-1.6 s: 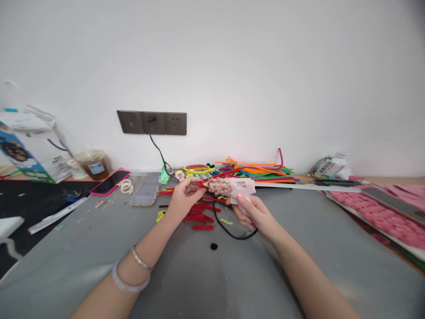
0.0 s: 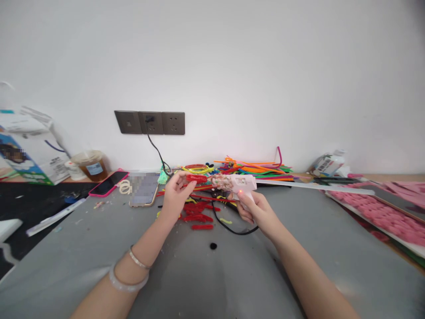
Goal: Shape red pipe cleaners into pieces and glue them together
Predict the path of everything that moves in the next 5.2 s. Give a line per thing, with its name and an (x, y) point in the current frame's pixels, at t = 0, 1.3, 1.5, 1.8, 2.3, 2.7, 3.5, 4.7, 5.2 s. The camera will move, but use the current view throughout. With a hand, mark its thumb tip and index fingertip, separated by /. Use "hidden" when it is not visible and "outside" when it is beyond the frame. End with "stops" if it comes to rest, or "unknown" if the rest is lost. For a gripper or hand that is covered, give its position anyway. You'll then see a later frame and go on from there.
pink hot glue gun: (240, 184) (240, 185) (241, 184) (240, 184) (318, 198) (303, 217) (293, 212) stops
red pipe cleaner piece: (197, 178) (199, 182) (199, 180) (196, 178) (196, 177) (193, 176) (193, 176) (203, 185) (203, 185)
left hand: (196, 181)/(191, 177) (200, 186)/(197, 181) (199, 185)/(195, 180) (197, 182)/(192, 178) (196, 180)/(191, 176) (193, 179)/(188, 175) (194, 178)/(188, 175) (203, 187)/(199, 186) (203, 187)/(199, 185)
right hand: (238, 191)/(231, 201) (237, 194)/(233, 205) (237, 192)/(235, 204) (237, 192)/(237, 203) (314, 198)/(296, 204) (288, 215)/(287, 211) (222, 218)/(219, 220) (214, 184)/(216, 186) (212, 185)/(215, 187)

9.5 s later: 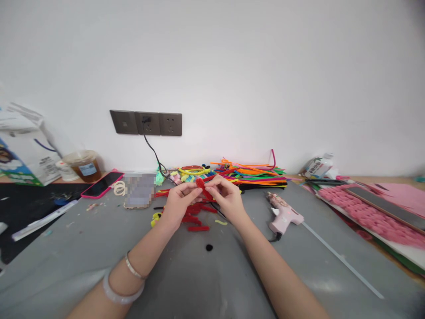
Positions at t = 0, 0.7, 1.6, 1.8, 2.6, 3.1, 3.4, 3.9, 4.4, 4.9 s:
red pipe cleaner piece: (201, 186) (203, 185) (199, 183) (199, 183) (225, 166) (215, 171) (212, 172) (200, 181) stops
left hand: (203, 188)/(202, 187) (204, 190)/(202, 183) (197, 184)/(197, 179) (198, 185)/(198, 179) (195, 183)/(194, 181) (201, 188)/(198, 186) (206, 193)/(203, 190) (207, 195)/(204, 192) (203, 190)/(202, 189) (197, 183)/(200, 188)
right hand: (208, 186)/(206, 189) (207, 186)/(216, 184) (206, 189)/(208, 180) (207, 189)/(207, 183) (228, 173)/(230, 172) (218, 176)/(220, 175) (216, 178)/(219, 175) (206, 187)/(209, 182) stops

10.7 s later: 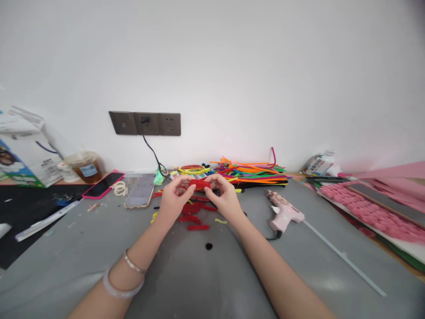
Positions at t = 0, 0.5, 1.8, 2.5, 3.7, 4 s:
right hand: (206, 188)/(206, 183) (206, 188)/(206, 184) (206, 189)/(206, 184) (205, 188)/(206, 183) (209, 179)/(209, 185) (209, 182)/(208, 182)

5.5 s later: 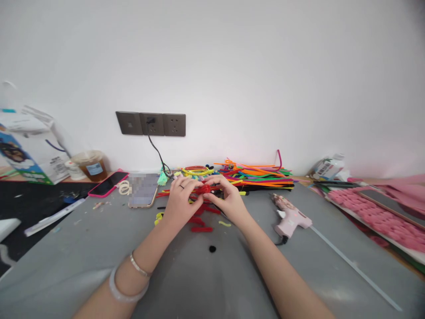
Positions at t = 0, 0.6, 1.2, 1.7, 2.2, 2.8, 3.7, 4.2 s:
pink hot glue gun: (292, 215) (292, 215) (292, 215) (292, 215) (292, 215) (297, 216) (250, 169) (248, 182)
red pipe cleaner piece: (205, 189) (206, 185) (209, 185) (206, 189) (201, 185) stops
left hand: (199, 193)/(204, 188) (206, 192)/(203, 182) (204, 190)/(204, 186) (210, 197)/(207, 185) (202, 188)/(198, 183) (203, 188)/(201, 183) (199, 186)/(200, 179) (199, 188)/(198, 182)
right hand: (203, 194)/(206, 187) (215, 185)/(212, 179) (215, 181)/(214, 183) (213, 182)/(212, 188) (236, 179)/(231, 184) (278, 221)/(278, 225) (246, 195)/(243, 192) (261, 193)/(249, 204)

